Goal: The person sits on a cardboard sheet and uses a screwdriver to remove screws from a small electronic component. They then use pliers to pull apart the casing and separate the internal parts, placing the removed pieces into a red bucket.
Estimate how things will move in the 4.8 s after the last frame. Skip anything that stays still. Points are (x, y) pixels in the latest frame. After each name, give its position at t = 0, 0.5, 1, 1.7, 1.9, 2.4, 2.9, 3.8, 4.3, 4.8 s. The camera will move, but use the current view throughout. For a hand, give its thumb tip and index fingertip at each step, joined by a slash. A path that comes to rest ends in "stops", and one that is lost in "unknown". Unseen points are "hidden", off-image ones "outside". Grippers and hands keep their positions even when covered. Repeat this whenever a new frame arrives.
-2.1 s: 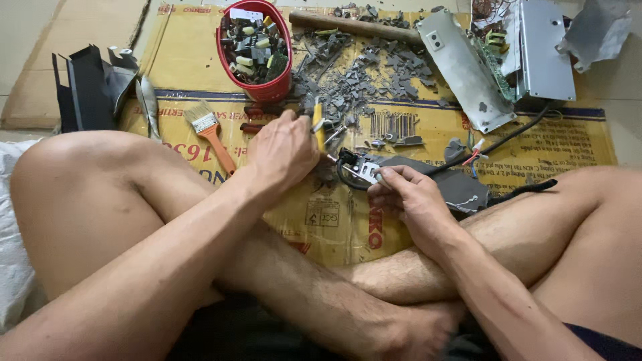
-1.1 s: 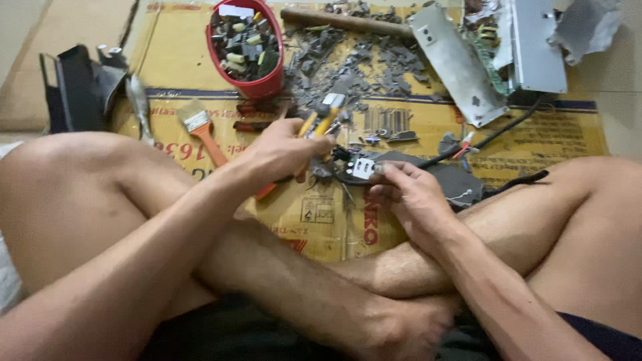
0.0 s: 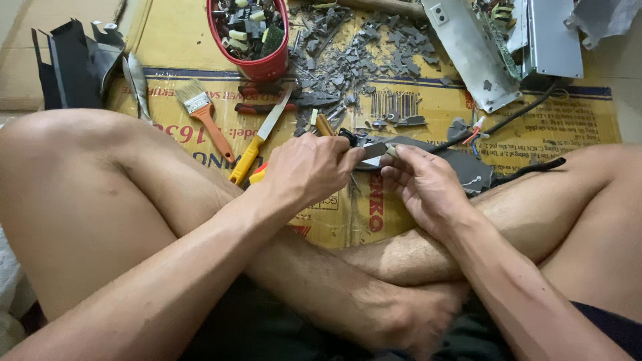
left hand: (355, 142)/(340, 168) (354, 147)/(339, 167) (356, 140)/(337, 169) (359, 149)/(346, 158) (363, 148)/(346, 154) (361, 145)/(345, 151) (362, 142)/(344, 163) (358, 143)/(337, 170) (360, 142)/(339, 164) (360, 147)/(339, 176)
right hand: (400, 149)/(393, 148) (397, 149)/(391, 147) (395, 151)/(391, 150) (390, 155)/(386, 153) (389, 155)/(386, 154) (387, 155)/(383, 157) (386, 156)/(381, 155) (382, 156)/(375, 155) (382, 159)/(382, 156) (378, 163)/(374, 159)

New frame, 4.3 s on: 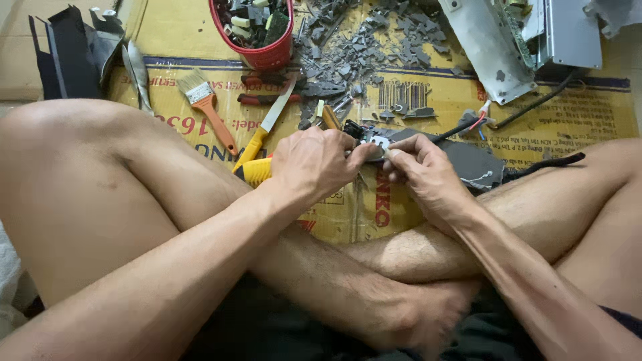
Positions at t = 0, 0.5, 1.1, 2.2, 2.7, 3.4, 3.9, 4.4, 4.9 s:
left hand: (368, 134)/(346, 157) (367, 139)/(345, 170) (369, 139)/(345, 160) (374, 132)/(343, 158) (375, 136)/(338, 160) (366, 135)/(344, 162) (369, 135)/(351, 162) (369, 133)/(347, 151) (371, 134)/(349, 143)

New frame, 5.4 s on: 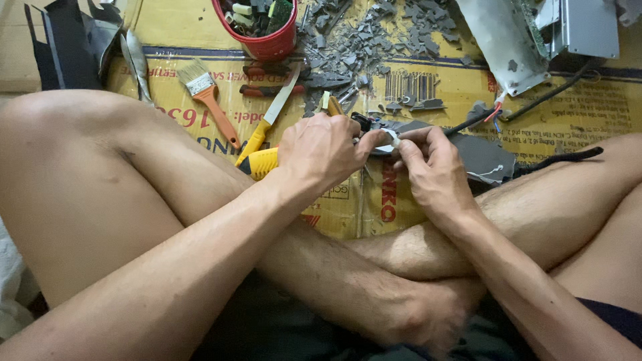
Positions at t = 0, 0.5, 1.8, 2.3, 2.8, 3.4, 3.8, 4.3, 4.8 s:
left hand: (377, 122)/(349, 143) (379, 124)/(350, 143) (370, 133)/(349, 154) (374, 128)/(349, 149) (377, 127)/(353, 144) (374, 131)/(348, 145) (372, 132)/(348, 149) (373, 131)/(348, 149) (372, 136)/(349, 159)
right hand: (402, 140)/(399, 139) (406, 137)/(400, 138) (392, 155)/(390, 158) (394, 152)/(392, 153) (397, 151)/(399, 148) (393, 158)/(391, 159) (391, 159)/(394, 164) (396, 158)/(400, 166) (394, 162)/(398, 168)

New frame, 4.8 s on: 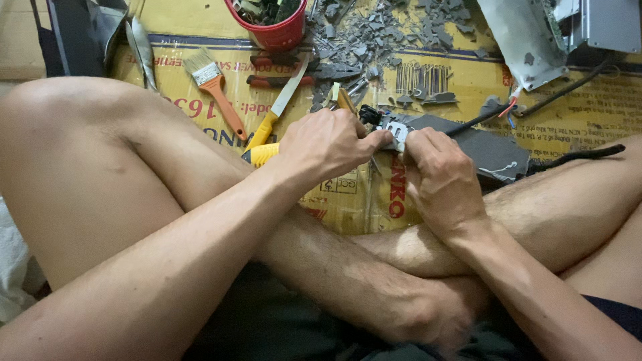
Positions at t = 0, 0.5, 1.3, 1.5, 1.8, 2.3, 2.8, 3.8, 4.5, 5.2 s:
yellow utility knife: (309, 147) (310, 147) (344, 143) (346, 143) (348, 143) (342, 140) (317, 146) stops
left hand: (385, 128)/(360, 152) (385, 121)/(364, 148) (403, 131)/(395, 131) (406, 139)/(404, 133) (403, 140)/(402, 135) (406, 121)/(374, 133) (391, 107)/(367, 128) (398, 128)/(370, 150) (399, 124)/(365, 143) (395, 125)/(366, 151)
right hand: (406, 156)/(410, 162) (414, 145)/(409, 155) (408, 147)/(418, 136) (407, 143)/(415, 132) (403, 150)/(413, 118) (415, 131)/(396, 139) (418, 130)/(401, 144) (403, 136)/(396, 152) (408, 136)/(399, 150) (408, 138)/(400, 156)

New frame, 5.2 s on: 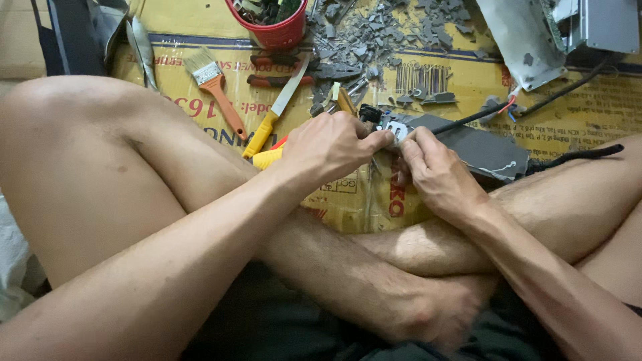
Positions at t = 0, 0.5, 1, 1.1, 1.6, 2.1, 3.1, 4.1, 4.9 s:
left hand: (391, 127)/(363, 152) (394, 128)/(369, 155) (389, 125)/(367, 152) (387, 132)/(365, 148) (384, 128)/(359, 140) (385, 122)/(359, 139) (397, 118)/(357, 138) (388, 127)/(356, 145) (369, 100)/(350, 120)
right hand: (405, 140)/(398, 158) (403, 142)/(395, 165) (405, 141)/(401, 158) (403, 143)/(400, 159) (398, 144)/(396, 157) (404, 146)/(401, 154) (399, 140)/(395, 144) (398, 150)/(400, 151) (404, 144)/(409, 139)

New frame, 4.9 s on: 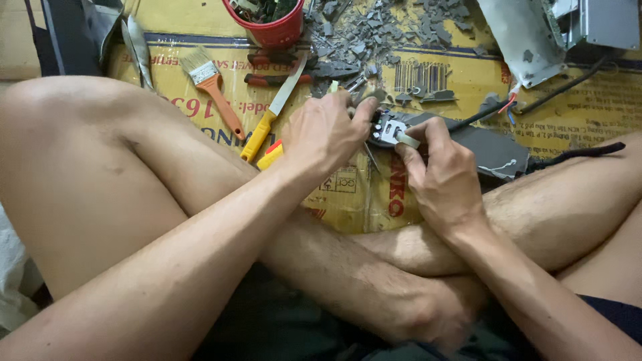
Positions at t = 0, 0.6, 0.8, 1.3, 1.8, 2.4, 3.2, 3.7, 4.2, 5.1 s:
yellow utility knife: (319, 142) (337, 149) (336, 149) (337, 146) (334, 152) (335, 151) (318, 136) (309, 128) (254, 78) (272, 101)
left hand: (369, 98)/(350, 119) (395, 139)/(391, 142) (386, 131)/(390, 135) (374, 103)/(371, 109) (396, 108)/(392, 113) (406, 125)/(414, 113) (388, 113)/(396, 104) (332, 47)/(337, 47) (263, 16)/(265, 18) (315, 81)/(316, 83)
right hand: (405, 143)/(410, 138) (403, 146)/(403, 139) (400, 144)/(398, 141) (409, 124)/(402, 140) (401, 126)/(391, 149) (405, 123)/(393, 141) (414, 119)/(403, 140) (400, 127)/(399, 150) (411, 134)/(404, 131) (414, 139)/(408, 133)

